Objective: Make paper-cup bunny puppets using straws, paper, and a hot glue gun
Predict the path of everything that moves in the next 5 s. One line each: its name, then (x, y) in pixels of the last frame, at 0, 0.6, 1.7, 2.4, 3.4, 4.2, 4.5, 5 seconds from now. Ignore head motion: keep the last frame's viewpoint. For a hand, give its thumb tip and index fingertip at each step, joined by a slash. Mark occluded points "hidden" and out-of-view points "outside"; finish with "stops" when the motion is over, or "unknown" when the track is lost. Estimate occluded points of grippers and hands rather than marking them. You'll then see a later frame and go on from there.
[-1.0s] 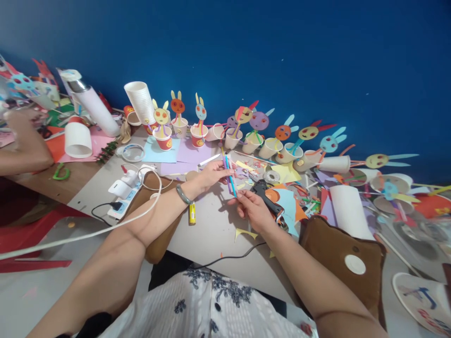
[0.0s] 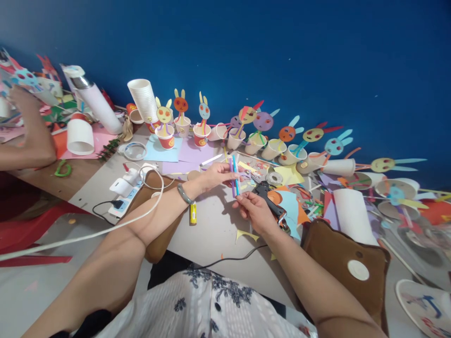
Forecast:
bunch of blue and purple straws: (235, 176) (233, 175) (242, 190) (235, 200) (234, 203) (230, 204) (230, 205) (236, 201)
left hand: (243, 175)/(243, 175) (242, 172)/(238, 173) (252, 191)/(244, 202) (252, 197)/(250, 203) (251, 199)/(245, 204) (251, 199)/(245, 205) (256, 198)/(249, 207) (253, 197)/(249, 203)
right hand: (236, 195)/(239, 201) (241, 191)/(237, 198) (249, 191)/(248, 193) (251, 190)/(254, 190) (246, 191)/(251, 191) (246, 190)/(245, 188) (247, 191)/(246, 192) (254, 186)/(255, 191)

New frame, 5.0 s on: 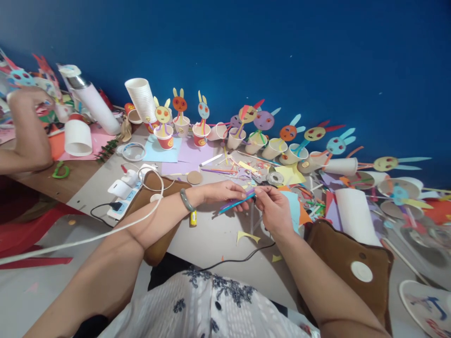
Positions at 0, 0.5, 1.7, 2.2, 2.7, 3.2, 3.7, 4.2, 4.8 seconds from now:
bunch of blue and purple straws: (237, 202) (240, 202) (239, 202) (235, 188) (231, 181) (230, 181) (227, 175) (223, 170) (217, 158)
left hand: (254, 199)/(250, 205) (254, 203)/(249, 205) (252, 203)/(250, 206) (244, 184)/(241, 185) (239, 177)/(234, 177) (237, 178)/(233, 176) (234, 171)/(230, 169) (228, 164)/(225, 163) (219, 153)/(216, 153)
right hand: (255, 187)/(256, 191) (252, 188)/(253, 188) (248, 191)/(254, 190) (356, 199)/(383, 198) (321, 194)/(329, 195) (263, 224)/(260, 227) (259, 220)/(255, 217) (270, 219)/(267, 218) (235, 176)/(233, 176)

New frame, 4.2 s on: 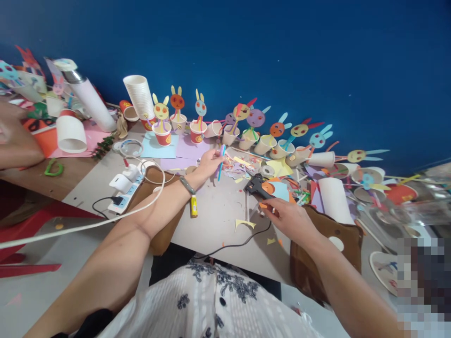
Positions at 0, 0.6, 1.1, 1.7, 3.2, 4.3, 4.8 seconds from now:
bunch of blue and purple straws: (221, 162) (215, 152) (219, 155) (220, 160) (222, 162) (217, 157) (219, 157)
left hand: (225, 157)/(223, 156) (217, 146)/(214, 147) (223, 149)/(219, 150) (223, 155)/(224, 155) (227, 158)/(224, 157) (219, 150)/(216, 151) (220, 153)/(218, 152)
right hand: (264, 206)/(261, 205) (232, 169)/(229, 169) (274, 161)/(271, 159) (288, 177)/(288, 179) (275, 167)/(274, 168) (226, 155)/(224, 153) (228, 152)/(226, 150)

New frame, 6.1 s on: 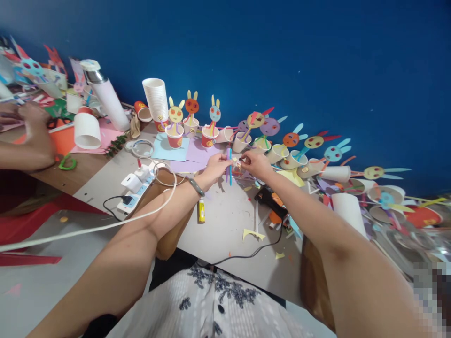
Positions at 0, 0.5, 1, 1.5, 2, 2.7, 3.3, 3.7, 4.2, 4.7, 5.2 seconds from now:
bunch of blue and purple straws: (230, 166) (230, 166) (230, 167) (231, 169) (236, 175) (246, 174) (245, 174) (245, 179) stops
left hand: (233, 161)/(230, 161) (235, 162)/(233, 162) (235, 162)/(233, 163) (236, 164)/(236, 164) (241, 171)/(240, 170) (255, 174)/(250, 173) (255, 164)/(251, 169) (255, 167)/(253, 172) (251, 163)/(249, 170) (253, 165)/(252, 168) (254, 168)/(251, 171)
right hand: (241, 163)/(240, 160) (239, 163)/(238, 162) (234, 169)/(230, 167) (246, 201)/(243, 201) (280, 241)/(271, 238) (238, 181)/(235, 190) (235, 183)/(232, 188) (239, 183)/(232, 188) (240, 183)/(235, 190) stops

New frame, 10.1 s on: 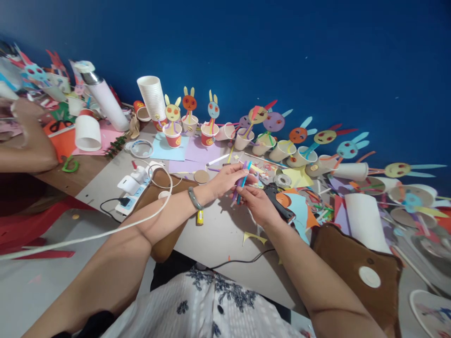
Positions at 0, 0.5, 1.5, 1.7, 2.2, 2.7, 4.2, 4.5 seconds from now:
bunch of blue and purple straws: (243, 182) (242, 180) (241, 180) (235, 176) (233, 176) (233, 178) (229, 174) (230, 175)
left hand: (251, 171)/(254, 173) (249, 170)/(255, 170) (248, 167)/(250, 169) (244, 162)/(246, 164) (243, 165)/(244, 168) (240, 171)/(243, 172) (236, 170)/(239, 167) (235, 171)/(238, 168)
right hand: (235, 185)/(229, 192) (235, 186)/(230, 194) (231, 190)/(228, 194) (224, 202)/(224, 205) (219, 221)/(214, 220) (219, 233)/(212, 230) (219, 241)/(208, 233) (220, 233)/(210, 231)

